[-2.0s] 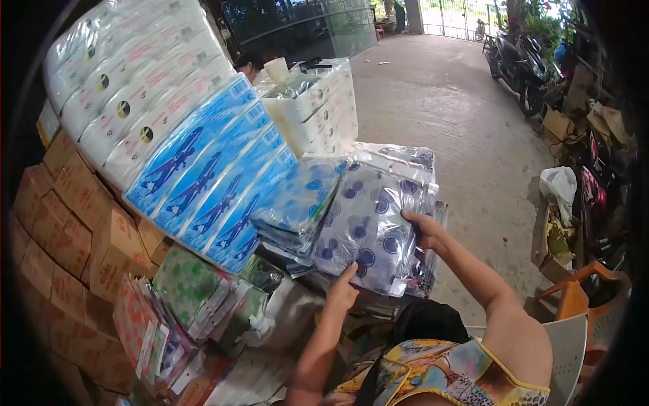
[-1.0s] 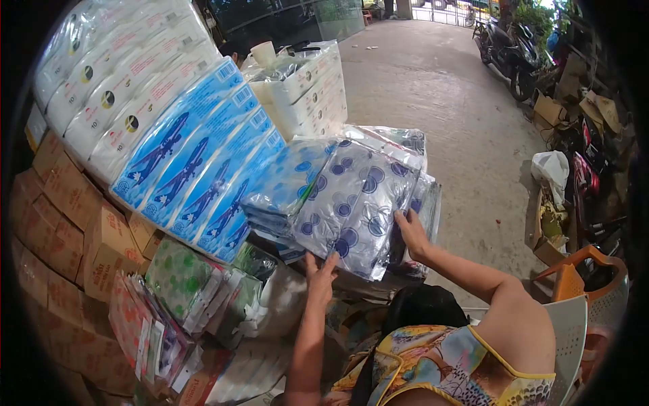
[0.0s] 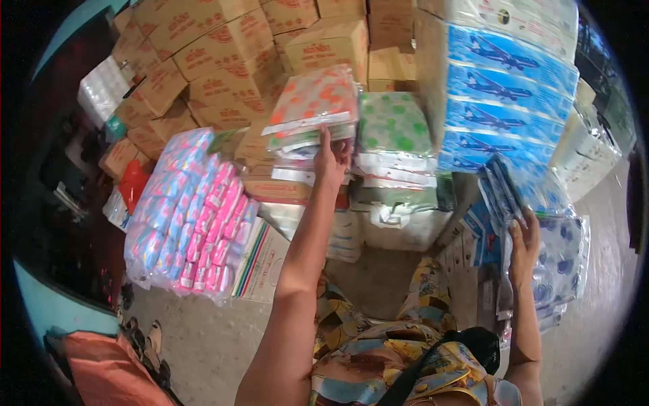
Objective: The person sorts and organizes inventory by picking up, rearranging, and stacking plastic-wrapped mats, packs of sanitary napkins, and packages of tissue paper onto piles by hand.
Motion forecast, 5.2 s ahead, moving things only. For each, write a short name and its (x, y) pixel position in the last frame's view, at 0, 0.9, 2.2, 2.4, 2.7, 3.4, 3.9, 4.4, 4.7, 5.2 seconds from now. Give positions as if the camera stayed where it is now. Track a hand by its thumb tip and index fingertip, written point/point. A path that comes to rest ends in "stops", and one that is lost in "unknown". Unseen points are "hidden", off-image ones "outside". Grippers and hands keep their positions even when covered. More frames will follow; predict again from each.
orange-dotted plastic-wrapped mat bundle: (314, 101) (351, 125) (547, 183) (553, 184) (558, 190) (542, 186) (529, 183) stops
left hand: (323, 129)/(336, 136) (313, 167)/(326, 156) (502, 186)/(505, 187) (517, 181)/(517, 178) (522, 186)/(521, 154) (531, 190)/(527, 172) (491, 192)/(489, 183) (360, 176)/(365, 178) (329, 139)/(336, 147) (328, 126)/(328, 135)
right hand: (517, 225)/(525, 209) (462, 185)/(438, 198) (560, 190)/(567, 190) (562, 189)/(577, 196) (558, 190)/(585, 185) (542, 179)/(551, 179) (536, 180)/(543, 174) stops

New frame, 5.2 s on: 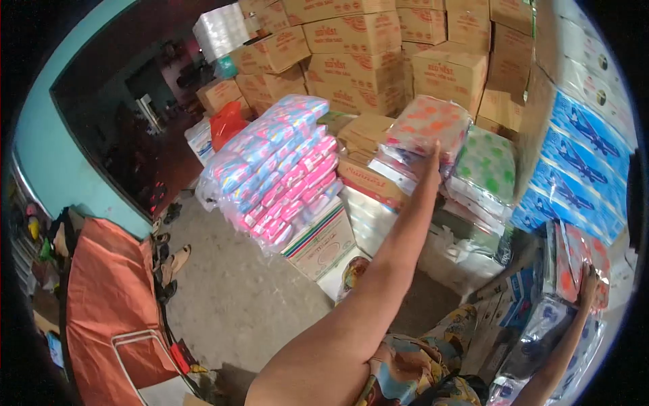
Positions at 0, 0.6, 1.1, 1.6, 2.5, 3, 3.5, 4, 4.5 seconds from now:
orange-dotted plastic-wrapped mat bundle: (428, 127) (457, 148) (531, 207) (573, 334) (575, 334) stops
left hand: (435, 142)/(431, 150) (446, 162)/(452, 156) (491, 250)/(509, 247) (541, 351)/(544, 345) (521, 316)/(522, 314) (486, 264)/(487, 269) (479, 270)/(483, 271) (462, 252)/(466, 255) (420, 245)/(426, 249)
right hand: (584, 268)/(589, 264) (585, 268)/(591, 265) (585, 272)/(588, 253) (565, 380)/(571, 385) unknown

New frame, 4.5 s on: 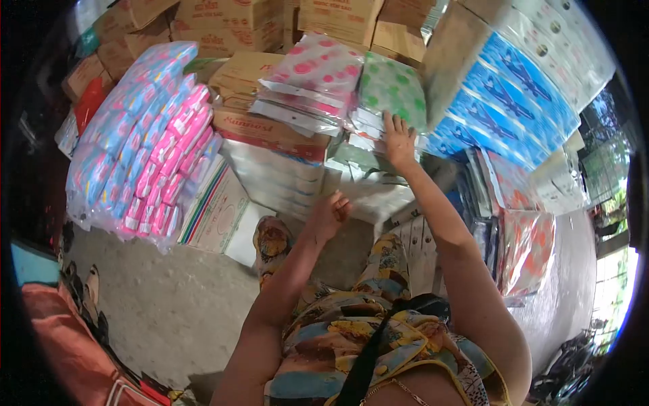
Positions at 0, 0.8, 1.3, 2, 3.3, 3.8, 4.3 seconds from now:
green-dotted plastic-wrapped mat bundle: (390, 93) (394, 165) (428, 166) (518, 191) (523, 174) (528, 184) (528, 184)
orange-dotted mat bundle with blue label: hidden (409, 116) (409, 116) (409, 116) (409, 116) (409, 116) (391, 108)
left hand: (335, 192)/(342, 194) (358, 156)/(372, 161) (391, 186)/(389, 168) (506, 163)/(506, 135) outside (515, 400)/(521, 390) (463, 258)/(458, 251)
right hand: (384, 137)/(388, 113) (414, 230)/(403, 214) (485, 231)/(515, 199) (541, 234)/(540, 220) (549, 185)/(555, 193) (495, 152)/(505, 141) (411, 133)/(412, 143)

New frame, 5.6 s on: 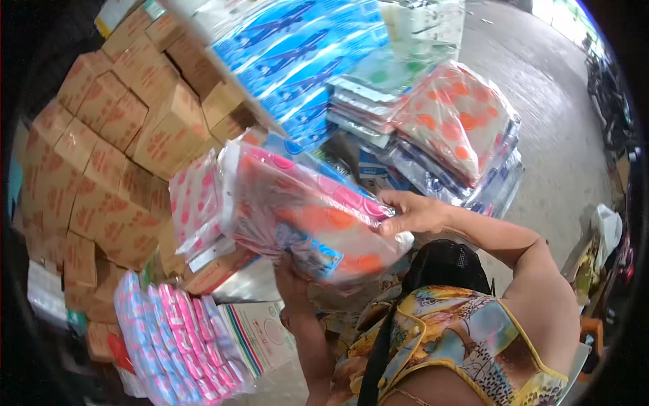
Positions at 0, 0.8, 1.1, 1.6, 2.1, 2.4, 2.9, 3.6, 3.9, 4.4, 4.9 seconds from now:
orange-dotted mat bundle with blue label: (309, 218) (464, 113) (455, 110) stops
pink-dotted plastic-wrapped mat bundle: (197, 203) (197, 203) (197, 203) (197, 203) (197, 203) (197, 203) (195, 198) (207, 206) (197, 200) (168, 163) (367, 38)
left hand: (287, 253)/(288, 242) (419, 138)/(395, 111) (403, 180)/(382, 154) (351, 244)/(347, 232) (301, 222)/(302, 218) (253, 212)/(262, 212) (171, 215)/(169, 220) (176, 213)/(183, 235) (170, 216)/(183, 222) (155, 166)/(167, 163) (303, 39)/(310, 40)
right hand: (384, 231)/(368, 210) (498, 110)/(501, 102) (490, 107)/(490, 105) (507, 116)/(523, 109) (286, 127)/(278, 112) (236, 170)/(233, 166) (229, 188)/(226, 180) (200, 199)/(209, 201) (181, 198)/(184, 190) (168, 121)/(165, 108) (379, 63)/(387, 58)

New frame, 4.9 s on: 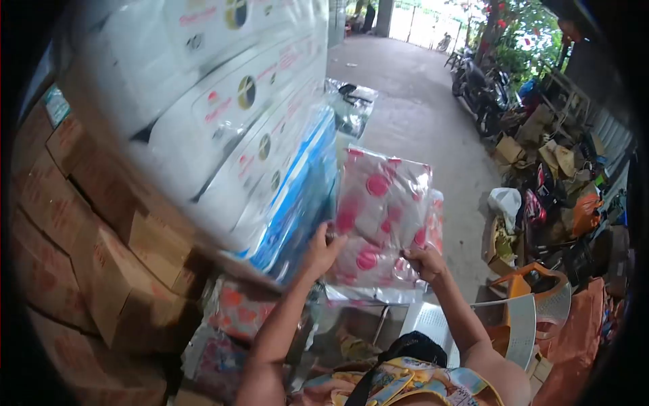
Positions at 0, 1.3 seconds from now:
pink-dotted plastic-wrapped mat bundle: (379, 221) (341, 224)
left hand: (344, 238)/(330, 225) (235, 386)/(217, 390)
right hand: (406, 252)/(407, 245) (280, 356)/(270, 341)

